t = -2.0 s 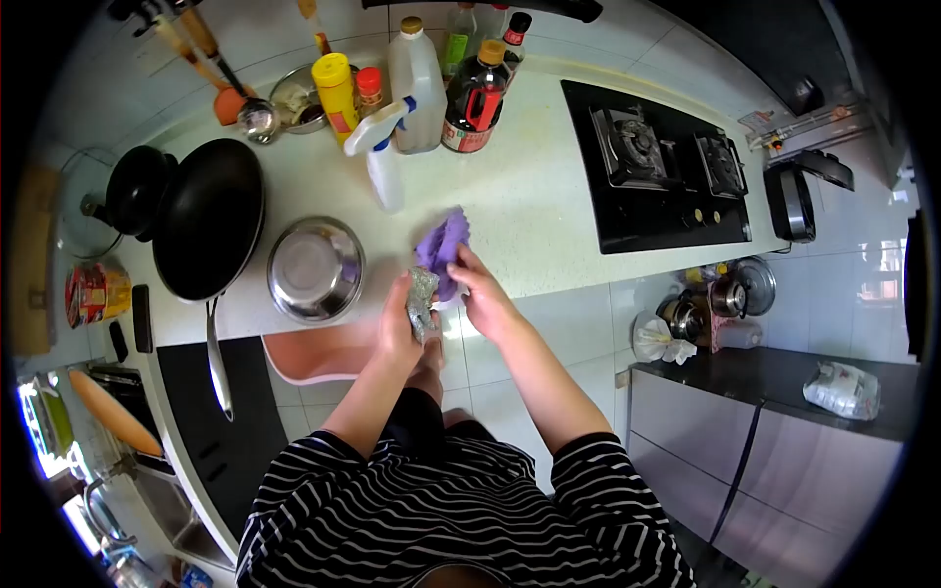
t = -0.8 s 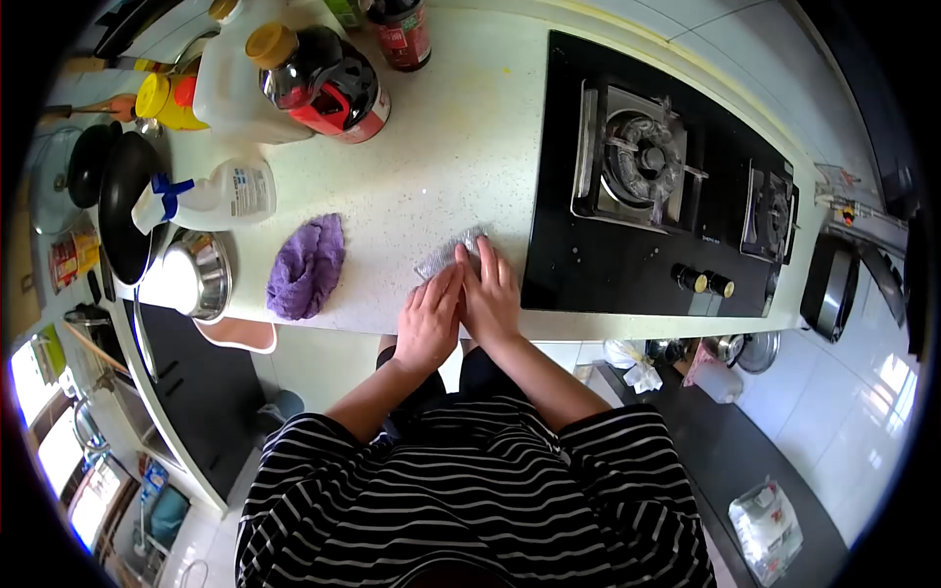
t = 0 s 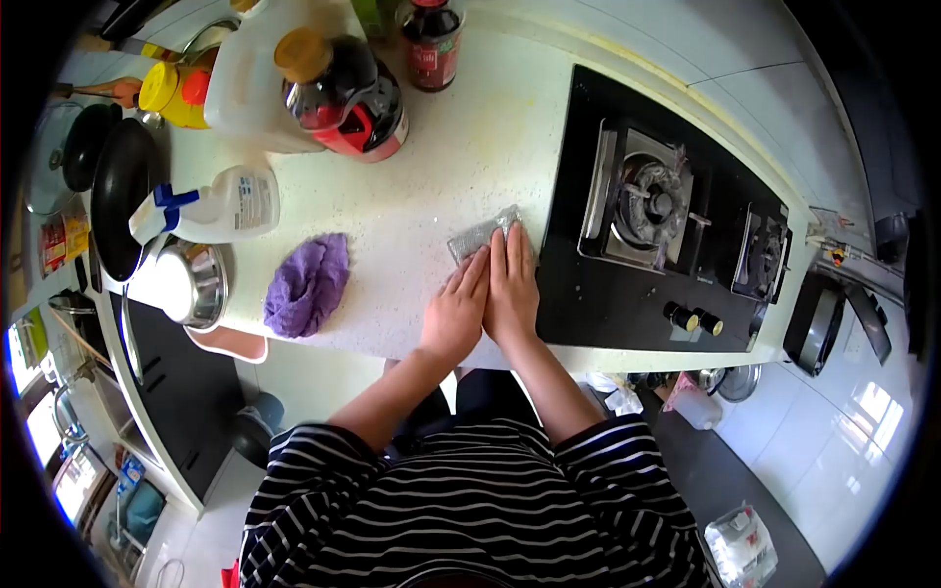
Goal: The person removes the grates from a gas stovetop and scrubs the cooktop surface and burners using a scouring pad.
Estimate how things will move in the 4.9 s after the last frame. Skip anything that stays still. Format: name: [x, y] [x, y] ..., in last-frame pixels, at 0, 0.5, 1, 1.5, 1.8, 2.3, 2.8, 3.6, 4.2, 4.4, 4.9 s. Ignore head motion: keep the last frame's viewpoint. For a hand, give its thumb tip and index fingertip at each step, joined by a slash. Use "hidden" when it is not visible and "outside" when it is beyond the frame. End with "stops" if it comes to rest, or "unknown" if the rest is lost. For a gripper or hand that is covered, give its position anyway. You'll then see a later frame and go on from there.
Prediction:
silver scouring pad: [488, 244] [509, 105] [492, 107] [449, 125] [474, 122] [515, 96] [475, 48] [497, 115] [561, 159] [555, 184] [536, 252]
left hand: [473, 297]/[486, 256] [507, 147]/[512, 114] [496, 162]/[493, 119] [455, 191]/[450, 149] [480, 185]/[477, 140] [515, 152]/[513, 108] [505, 97]/[488, 66] [509, 173]/[507, 136] [530, 208]/[554, 169] [525, 238]/[548, 197] [509, 305]/[535, 267]
right hand: [489, 269]/[501, 231] [514, 117]/[517, 85] [481, 126]/[474, 95] [442, 144]/[430, 120] [477, 140]/[465, 109] [518, 110]/[520, 76] [480, 56]/[461, 34] [507, 131]/[497, 101] [557, 180]/[575, 153] [546, 204]/[569, 173] [529, 267]/[548, 234]

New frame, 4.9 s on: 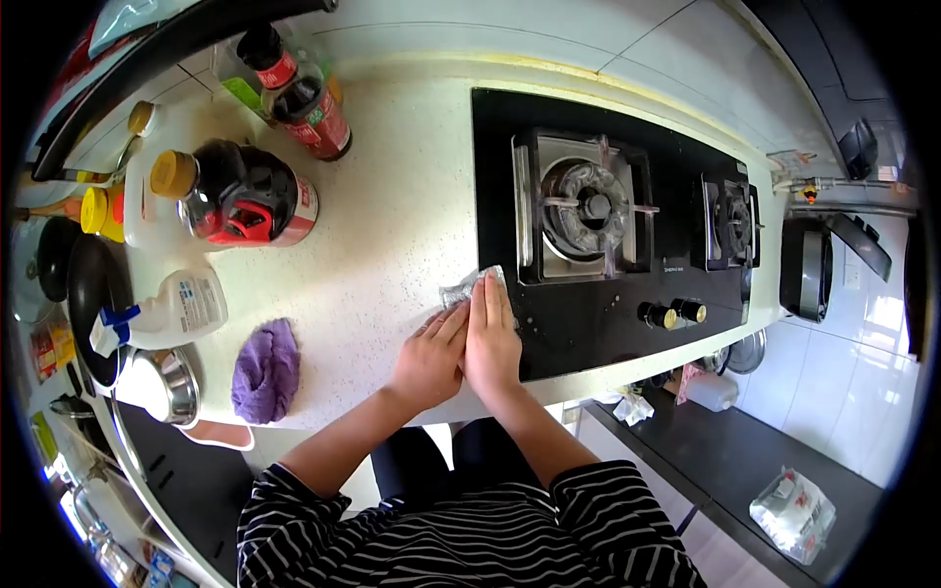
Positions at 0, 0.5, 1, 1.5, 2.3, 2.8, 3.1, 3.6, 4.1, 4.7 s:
silver scouring pad: [473, 295] [533, 315] [504, 346] [611, 311] [613, 328] [613, 328] [613, 328] [613, 328] [613, 328] [552, 275]
black square burner grate: [585, 207] [585, 207] [585, 207] [585, 207] [585, 207] [586, 208] [529, 242] [362, 319] [355, 312] [355, 312]
left hand: [458, 355]/[474, 311] [520, 370]/[532, 331] [502, 390]/[504, 361] [600, 350]/[611, 327] [546, 283]/[536, 260] [526, 257]/[516, 249] [458, 331]/[456, 321] [318, 395]/[320, 383] [403, 412]/[406, 397] [554, 348]/[557, 316]
right hand: [472, 311]/[482, 273] [533, 331]/[537, 299] [500, 364]/[497, 338] [612, 326]/[620, 300] [642, 264]/[645, 251] [641, 255]/[650, 268] [606, 296]/[608, 297] [439, 353]/[445, 351] [535, 344]/[540, 320] [535, 300]/[536, 262]

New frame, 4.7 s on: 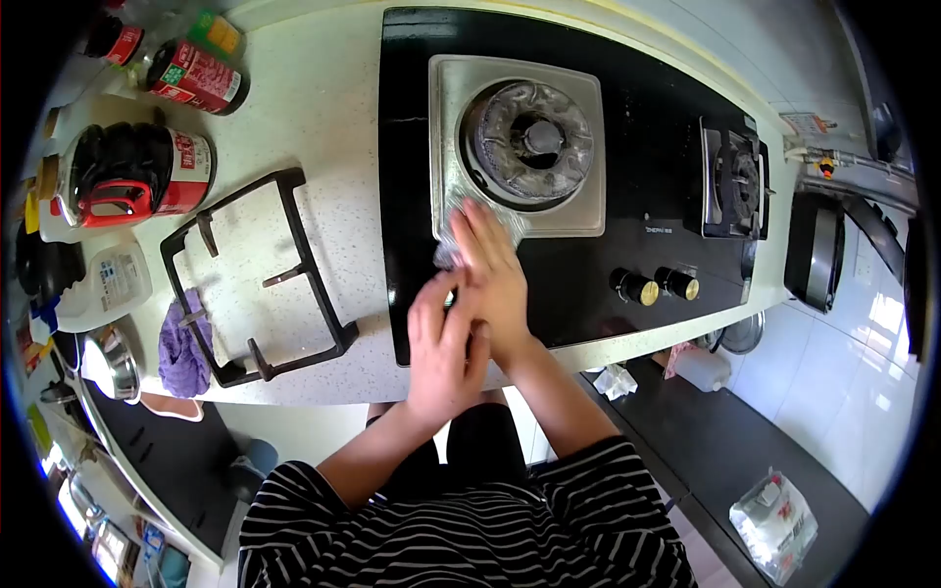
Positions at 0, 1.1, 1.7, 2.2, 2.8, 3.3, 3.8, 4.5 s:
silver scouring pad: [479, 229] [446, 216] [483, 217] [523, 224] [536, 239] [459, 238] [493, 268] [487, 251]
left hand: [476, 327]/[476, 285] [452, 297]/[422, 232] [479, 291]/[462, 223] [524, 293]/[502, 228] [540, 319]/[516, 253] [464, 309]/[430, 243] [501, 345]/[468, 276] [490, 317]/[457, 249]
right hand: [458, 262]/[454, 213] [420, 250]/[418, 208] [449, 247]/[453, 204] [490, 246]/[497, 206] [495, 268]/[512, 222] [423, 272]/[432, 225] [455, 290]/[469, 252] [440, 270]/[458, 238]

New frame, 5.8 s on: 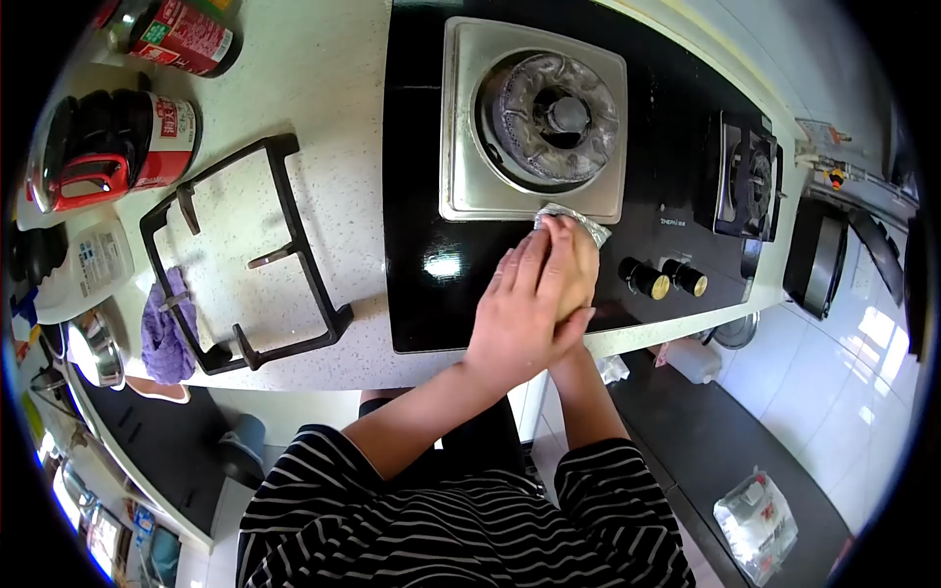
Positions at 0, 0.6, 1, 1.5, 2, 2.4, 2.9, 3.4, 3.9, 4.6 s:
silver scouring pad: [570, 232] [540, 205] [544, 208] [617, 196] [642, 195] [612, 233] [591, 229] [573, 225] [627, 207] [632, 171]
left hand: [578, 309]/[557, 230] [560, 275]/[548, 203] [564, 275]/[548, 202] [617, 279]/[597, 208] [635, 298]/[628, 227] [625, 312]/[621, 245] [612, 304]/[607, 234] [603, 299]/[593, 230] [660, 295]/[653, 234] [685, 255]/[654, 190]
right hand: [523, 247]/[540, 218] [488, 222]/[506, 189] [498, 230]/[517, 194] [594, 219]/[603, 185] [618, 218]/[627, 180] [605, 254]/[588, 223] [567, 253]/[572, 223] [558, 247]/[566, 220] [622, 229]/[627, 199] [638, 190]/[632, 166]

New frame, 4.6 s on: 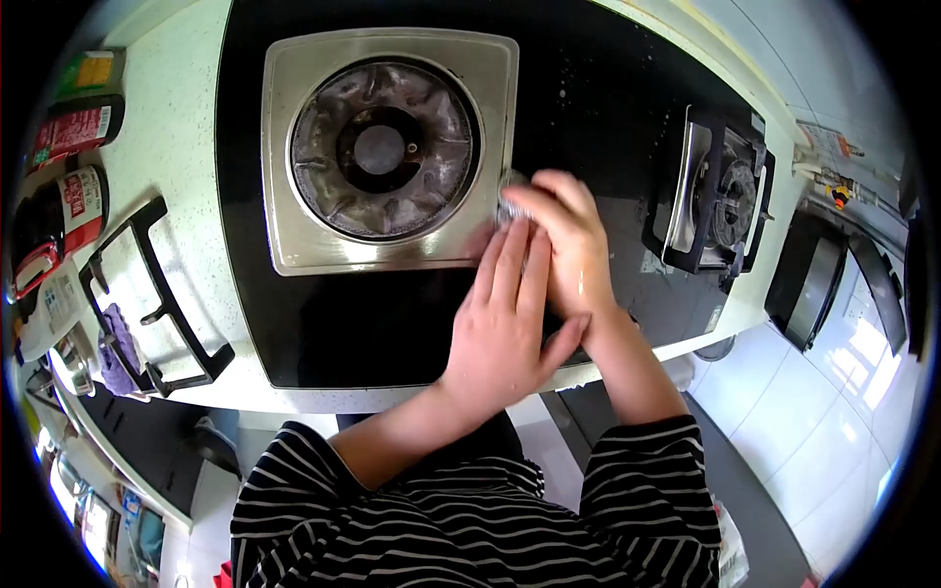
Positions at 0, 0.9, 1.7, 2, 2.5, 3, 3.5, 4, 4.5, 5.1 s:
silver scouring pad: [513, 201] [509, 247] [525, 79] [524, 111] [489, 54] [445, 46] [376, 43] [328, 46] [285, 57] [279, 79]
left hand: [581, 317]/[536, 231] [535, 351]/[537, 276] [564, 181]/[552, 86] [574, 221]/[560, 120] [559, 215]/[561, 66] [334, 7]/outside [256, 10]/outside [203, 49]/[227, 29] [184, 101]/[203, 73] [185, 145]/[204, 114]
right hand: [528, 223]/[516, 193] [521, 266]/[509, 240] [539, 93]/[523, 64] [541, 127]/[523, 99] [485, 44]/[466, 35] [447, 39]/[417, 29] [367, 37]/[344, 33] [317, 39]/[289, 42] [297, 45]/[269, 67] [284, 63]/[266, 89]

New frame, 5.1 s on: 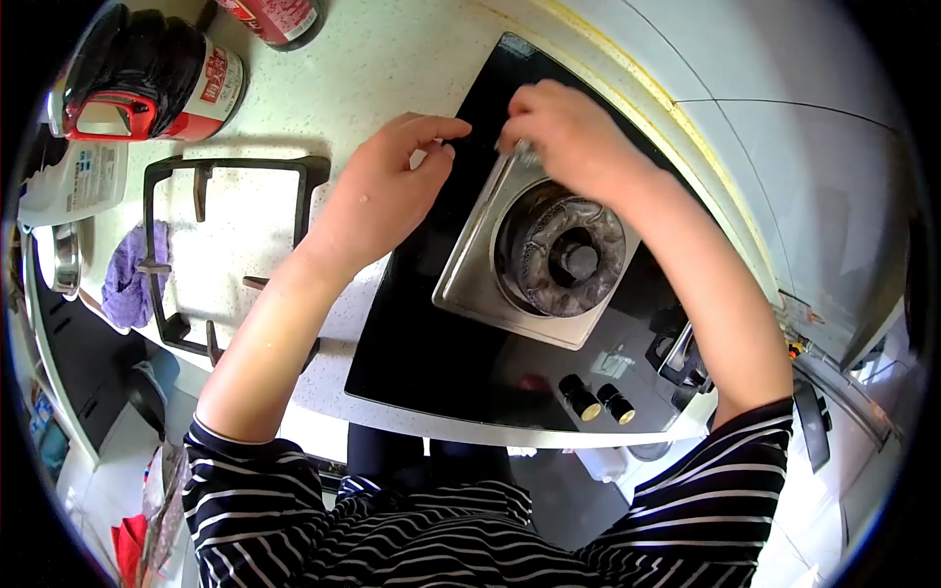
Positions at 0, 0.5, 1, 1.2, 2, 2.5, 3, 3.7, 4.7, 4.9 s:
silver scouring pad: [525, 150] [492, 175] [512, 152] [499, 188] [478, 191] [572, 153] [564, 143] [580, 157] [646, 218] [644, 217]
left hand: [443, 151]/[462, 133] [428, 172]/[448, 152] [417, 179]/[436, 159] [426, 202]/[443, 179] [474, 227]/[508, 205] [545, 173]/[576, 165] [543, 163]/[577, 160] [550, 162]/[578, 176] [634, 210]/[657, 210] [641, 212]/[647, 200]
right hand: [535, 141]/[509, 149] [477, 223]/[466, 218] [495, 203]/[485, 201] [465, 255]/[458, 250] [467, 314]/[469, 274] [484, 315]/[493, 272] [541, 305]/[558, 268] [587, 298]/[604, 266] [649, 226]/[680, 210] [641, 221]/[666, 198]

